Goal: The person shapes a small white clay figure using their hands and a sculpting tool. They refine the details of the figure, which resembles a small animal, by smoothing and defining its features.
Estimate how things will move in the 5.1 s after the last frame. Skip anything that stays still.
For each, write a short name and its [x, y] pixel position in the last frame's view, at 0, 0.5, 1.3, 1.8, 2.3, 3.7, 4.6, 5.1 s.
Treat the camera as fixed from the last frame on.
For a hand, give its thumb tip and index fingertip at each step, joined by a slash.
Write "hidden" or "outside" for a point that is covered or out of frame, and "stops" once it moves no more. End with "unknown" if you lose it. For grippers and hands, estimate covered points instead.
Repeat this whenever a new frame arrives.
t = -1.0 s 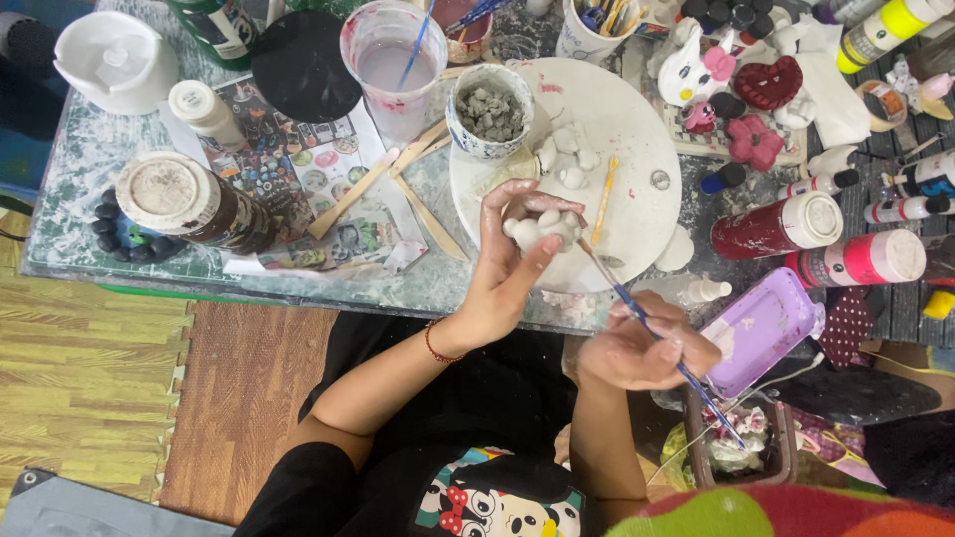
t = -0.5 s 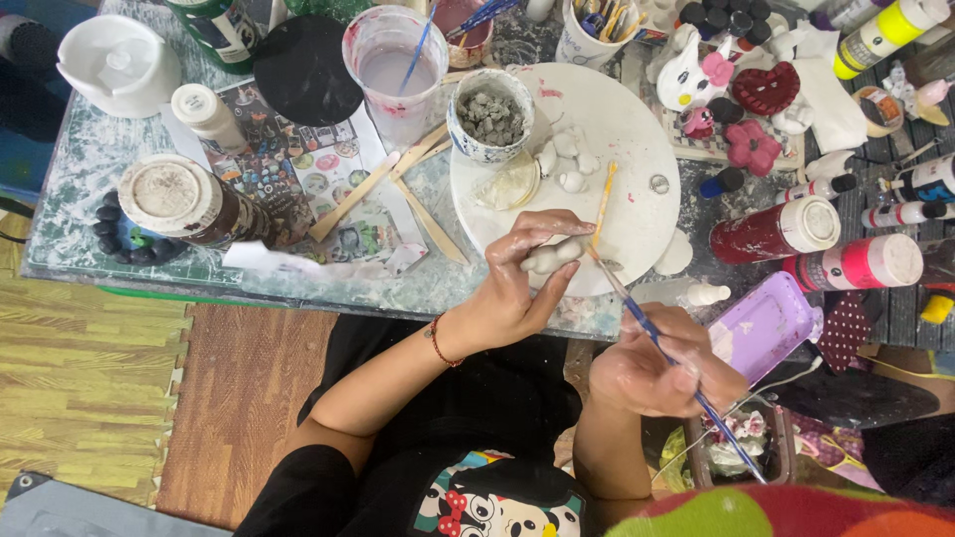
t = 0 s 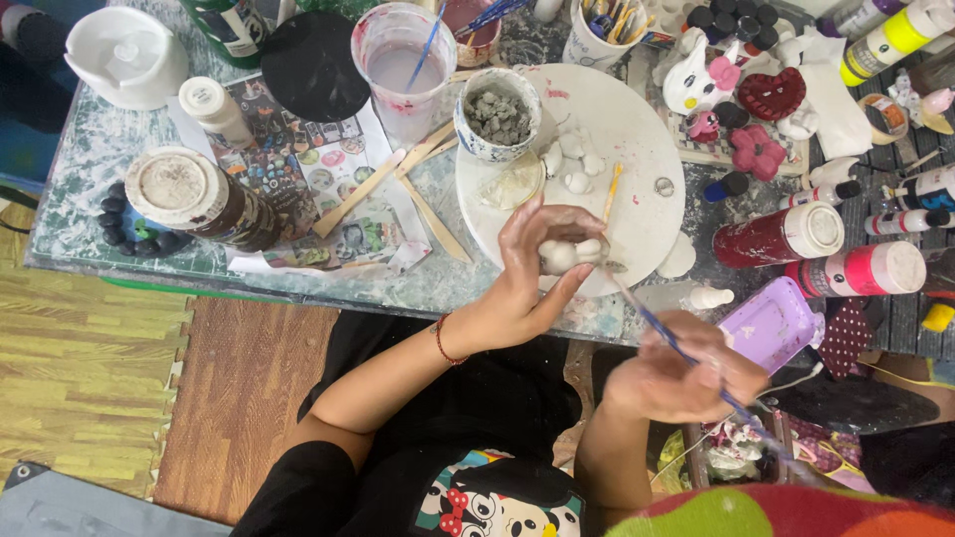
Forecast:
small white clay animal figure: [569, 255] [548, 265] [611, 220] [597, 224] [600, 247] [574, 230] [580, 229] [590, 241]
blue-handled paintbrush: [694, 362] [609, 290] [645, 255] [637, 269] [660, 254] [643, 355] [632, 197] [597, 183]
left hand: [584, 269]/[540, 196] [526, 225]/[524, 156] [579, 260]/[591, 187] [575, 269]/[574, 182] [580, 293]/[590, 211] [580, 258]/[566, 173] [579, 260]/[576, 187] [586, 285]/[586, 202]
right hand: [716, 370]/[711, 345] [562, 292]/[584, 257] [612, 242]/[606, 239] [608, 254]/[606, 241] [645, 248]/[641, 223] [647, 362]/[639, 320] [621, 232]/[637, 175] [617, 264]/[625, 228]

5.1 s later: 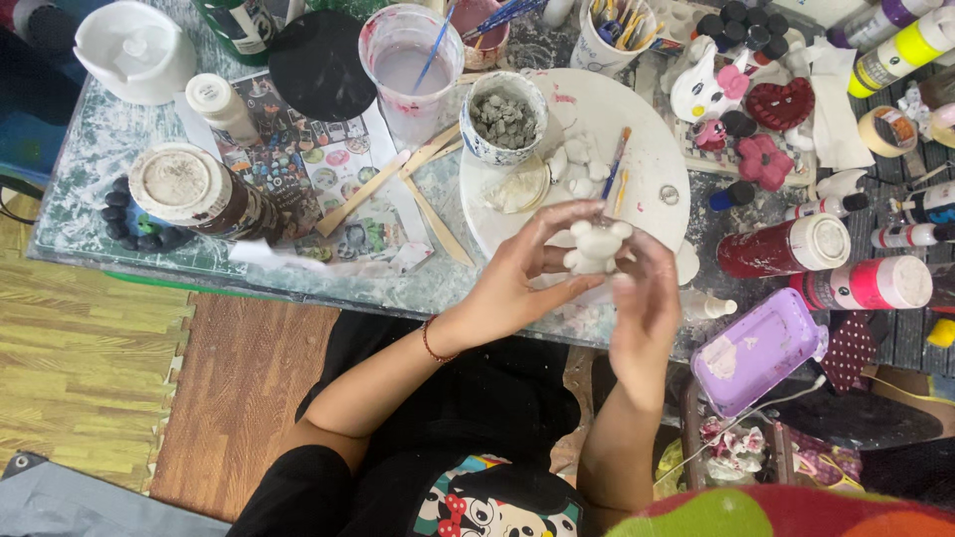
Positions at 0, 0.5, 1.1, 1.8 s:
small white clay animal figure: [595, 246] [606, 250] [578, 257] [544, 271]
left hand: [590, 290]/[592, 206] [588, 294]/[599, 215] [569, 306]/[582, 231] [538, 307]/[543, 246]
right hand: [622, 270]/[631, 233] [603, 268]/[620, 252] [598, 279]/[612, 235] [550, 300]/[571, 259]

